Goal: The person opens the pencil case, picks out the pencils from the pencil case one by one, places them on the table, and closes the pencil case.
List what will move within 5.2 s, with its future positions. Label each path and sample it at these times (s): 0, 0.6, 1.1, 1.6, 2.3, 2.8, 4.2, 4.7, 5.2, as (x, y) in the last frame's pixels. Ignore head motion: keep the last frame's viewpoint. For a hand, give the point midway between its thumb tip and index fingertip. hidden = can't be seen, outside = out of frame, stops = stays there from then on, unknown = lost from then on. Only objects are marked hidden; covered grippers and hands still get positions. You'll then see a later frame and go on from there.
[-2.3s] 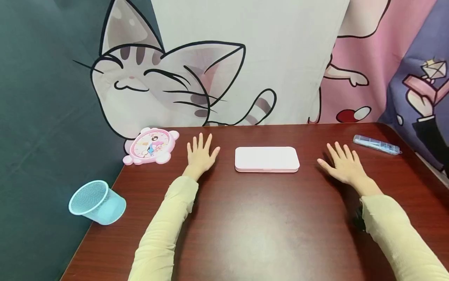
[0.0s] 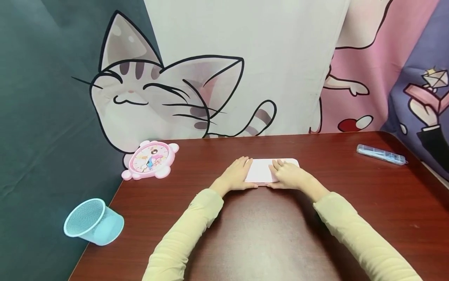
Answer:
dark navy pencil: hidden hidden hidden hidden hidden hidden (231, 161) (206, 170) (208, 169)
left hand: (254, 173) (254, 173) (251, 173) (235, 166) (242, 167) (243, 167) (208, 162) (182, 169) (185, 168)
right hand: (270, 176) (270, 176) (289, 173) (298, 160) (297, 154) (295, 159) stops

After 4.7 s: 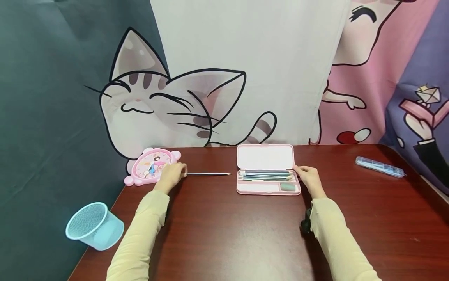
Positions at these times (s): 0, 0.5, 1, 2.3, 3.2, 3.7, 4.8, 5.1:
green pencil: hidden hidden hidden hidden (275, 181) (229, 179) (201, 192) (201, 192)
left hand: (184, 175) (187, 174) (210, 169) (252, 183) (243, 177) (203, 177) (219, 179) (245, 181)

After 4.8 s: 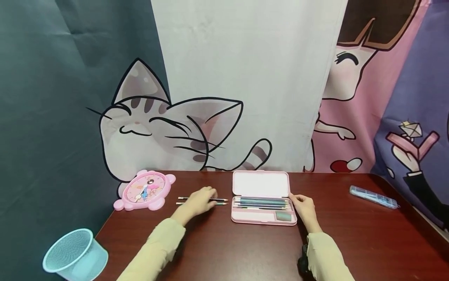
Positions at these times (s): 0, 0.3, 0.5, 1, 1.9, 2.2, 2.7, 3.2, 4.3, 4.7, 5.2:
dark blue pencil: hidden hidden hidden (267, 208) (256, 200) (234, 198) (206, 207) (200, 214) (195, 205) stops
left hand: (214, 202) (240, 205) (247, 206) (247, 209) (235, 199) (218, 198) (186, 207) (181, 214) (223, 204) (237, 204) (240, 203)

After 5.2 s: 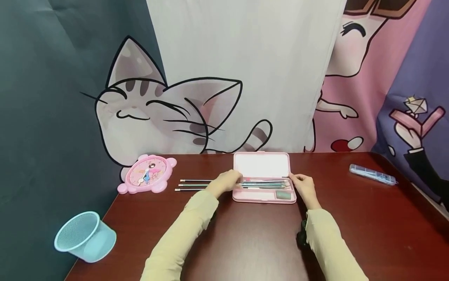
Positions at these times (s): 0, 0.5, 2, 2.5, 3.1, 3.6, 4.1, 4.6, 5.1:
teal green pencil: (262, 184) (259, 179) (197, 193) stops
blue pencil: hidden hidden hidden hidden hidden (268, 184) (256, 181) (210, 187) (200, 197)
left hand: (241, 186) (236, 180) (171, 194) (175, 190) (239, 187) (244, 186) (234, 180) (188, 188) (178, 195)
right hand: (291, 177) (291, 176) (290, 178) (289, 185) stops

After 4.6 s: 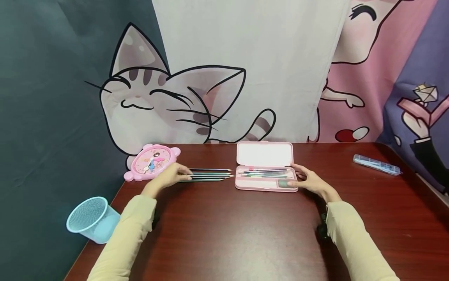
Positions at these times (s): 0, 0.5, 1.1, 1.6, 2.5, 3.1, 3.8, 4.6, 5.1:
blue pencil: (210, 176) (202, 185) (211, 185) stops
dark blue striped pencil: hidden hidden hidden (267, 171) (258, 174) (214, 195) stops
light teal pencil: hidden hidden hidden hidden hidden hidden hidden (267, 177) (241, 177)
left hand: (191, 178) (182, 184) (216, 174) (245, 175) (229, 173) (189, 191) (224, 178) (245, 176) (219, 174)

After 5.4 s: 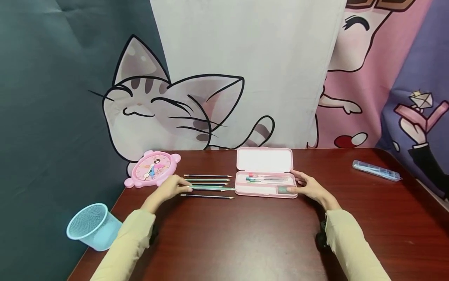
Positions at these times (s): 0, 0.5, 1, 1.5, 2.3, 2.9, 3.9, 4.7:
pink pencil case: (265, 174) (265, 174) (265, 174) (265, 174) (267, 177) (267, 181) stops
light teal pencil: (212, 187) (201, 200) (187, 199) stops
left hand: (191, 189) (182, 199) (212, 179) (238, 171) (239, 173) (236, 172) (240, 182) (239, 184)
right hand: (291, 181) (291, 181) (291, 181) (294, 178) (295, 173) (297, 168) (294, 182) (292, 183)

